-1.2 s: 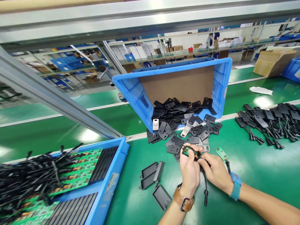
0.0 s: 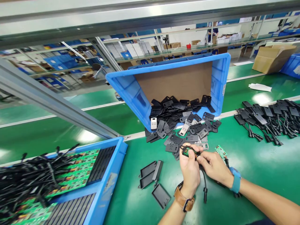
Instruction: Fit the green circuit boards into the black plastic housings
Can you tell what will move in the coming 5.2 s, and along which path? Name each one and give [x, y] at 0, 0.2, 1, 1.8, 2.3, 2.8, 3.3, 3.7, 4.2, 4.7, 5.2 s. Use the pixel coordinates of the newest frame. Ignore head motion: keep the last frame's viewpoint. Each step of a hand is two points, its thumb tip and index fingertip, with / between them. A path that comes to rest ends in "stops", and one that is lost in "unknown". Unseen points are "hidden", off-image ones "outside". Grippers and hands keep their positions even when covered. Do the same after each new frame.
black housing with green circuit board and cables: [189, 152] [191, 151] [193, 149] [202, 151] [206, 155] [206, 155] [207, 159] [203, 155] [204, 155] [203, 154] [208, 158]
flat black plastic cover: hidden hidden [214, 125] [207, 150] [206, 153] [205, 154] [206, 157] [203, 153] [203, 154] [203, 153] [207, 156]
left hand: [191, 150]/[190, 148] [193, 149]/[191, 146] [194, 145]/[193, 142] [196, 144]/[204, 142] [207, 152]/[208, 145] [210, 153]/[211, 152] [214, 158]/[215, 166] [211, 154]/[209, 152] [213, 155]/[209, 152] [210, 153]/[210, 153] [214, 156]/[218, 155]
right hand: [197, 158]/[204, 167] [197, 157]/[203, 165] [214, 133]/[213, 130] [209, 144]/[206, 136] [204, 149]/[201, 145] [205, 144]/[199, 145] [209, 150]/[198, 153] [204, 149]/[204, 146] [205, 149]/[205, 150] [205, 148]/[206, 149] [206, 149]/[198, 152]

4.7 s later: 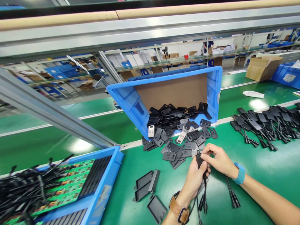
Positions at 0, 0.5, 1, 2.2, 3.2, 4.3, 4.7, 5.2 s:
black housing with green circuit board and cables: [200, 162] [204, 165] [203, 158] hidden [231, 130] stops
green circuit board with cables: [218, 159] [218, 159] [218, 159] [218, 159] [213, 160] [201, 155] stops
left hand: [208, 160]/[207, 160] [210, 163]/[215, 162] [209, 160]/[210, 161] [186, 151]/[188, 150] [197, 156]/[198, 155] [203, 157]/[203, 149] stops
right hand: [202, 155]/[203, 156] [203, 157]/[195, 159] [205, 147]/[201, 152] unknown

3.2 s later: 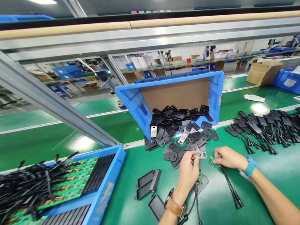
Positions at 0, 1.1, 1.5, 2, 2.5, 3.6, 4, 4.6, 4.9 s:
green circuit board with cables: [214, 162] [202, 156] [203, 155] [203, 155] [203, 154] [190, 151] [191, 153] [196, 153] [198, 150]
black plastic housing: [155, 181] [155, 181] [155, 181] [155, 181] [155, 181] [155, 181] [155, 181] [155, 181] [163, 175]
black plastic housing: [146, 179] [146, 179] [146, 179] [146, 179] [146, 179] [146, 179] [146, 179] [146, 179] [140, 185]
left hand: [198, 157]/[199, 156] [204, 158]/[204, 151] [204, 159]/[203, 150] [204, 158]/[202, 150] [205, 159]/[204, 151] [192, 153]/[191, 148] [193, 153]/[193, 150] [192, 155]/[193, 151] [164, 167]/[160, 164]
right hand: [215, 162]/[219, 161] [204, 155]/[204, 157] [204, 154]/[202, 157] [206, 154]/[206, 159] [206, 153]/[207, 156] [197, 155]/[198, 150] [199, 159]/[197, 158] [202, 158]/[201, 159] [203, 156]/[203, 156]

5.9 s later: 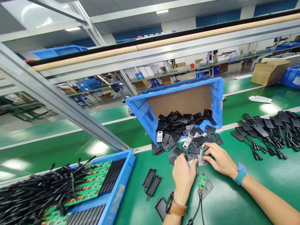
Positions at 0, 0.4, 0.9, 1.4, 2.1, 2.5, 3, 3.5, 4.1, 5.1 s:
green circuit board with cables: [202, 151] [202, 152] [202, 152] [198, 161] [198, 161] [198, 159] [197, 160] [198, 161] [198, 162] [194, 161]
black plastic housing: [190, 162] [190, 162] [189, 161] [197, 162] [197, 162] [197, 160] [197, 161] [198, 162] [197, 163] [194, 161]
left hand: [193, 159]/[186, 156] [197, 166]/[194, 153] [187, 155]/[191, 154] [196, 158]/[197, 152] [196, 159]/[197, 152] [198, 159]/[199, 152] [197, 158]/[198, 153] [196, 158]/[198, 152] [195, 158]/[197, 152] [198, 159]/[195, 152]
right hand: [206, 157]/[206, 157] [206, 158]/[206, 158] [205, 159]/[205, 158] [201, 168]/[202, 166] [201, 169]/[201, 168] [201, 168]/[201, 169] [201, 169]/[203, 169] [202, 171]/[202, 171] [202, 171]/[202, 171] [199, 172]/[200, 173]

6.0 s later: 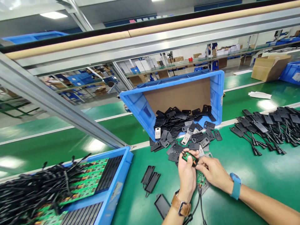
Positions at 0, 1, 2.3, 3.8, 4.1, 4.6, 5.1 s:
green circuit board with cables: [189, 158] [190, 158] [197, 160] [200, 158] hidden hidden hidden
black plastic housing: [189, 159] [190, 159] [197, 160] [202, 162] [202, 162] stops
flat black plastic cover: hidden [210, 136] [209, 143] [203, 161] stops
left hand: [192, 155]/[189, 151] [192, 157]/[190, 152] [193, 153]/[200, 154] [203, 158]/[204, 155] [205, 158]/[206, 155] [205, 158]/[209, 154] [205, 157]/[209, 153]
right hand: [197, 165]/[200, 171] [198, 164]/[202, 169] [214, 140]/[210, 139] [204, 153]/[201, 154] [203, 154]/[200, 155] [203, 153]/[200, 149] [203, 153]/[200, 154]

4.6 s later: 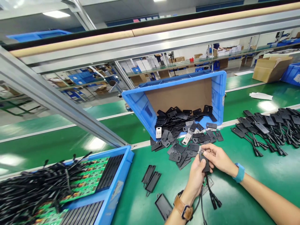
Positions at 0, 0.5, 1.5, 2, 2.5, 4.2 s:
black plastic housing: [204, 162] [205, 163] [204, 161] [204, 159] [205, 156] hidden
flat black plastic cover: [204, 162] [205, 163] [204, 160] [205, 159] [206, 156] hidden
left hand: [206, 158]/[210, 154] [206, 157]/[210, 153] [206, 157]/[208, 155] [207, 158]/[210, 157] [204, 157]/[208, 158] [200, 159]/[199, 150]
right hand: [204, 153]/[201, 149] [205, 153]/[201, 154] [205, 152]/[202, 154] [205, 149]/[203, 152] [208, 146]/[202, 151] unknown

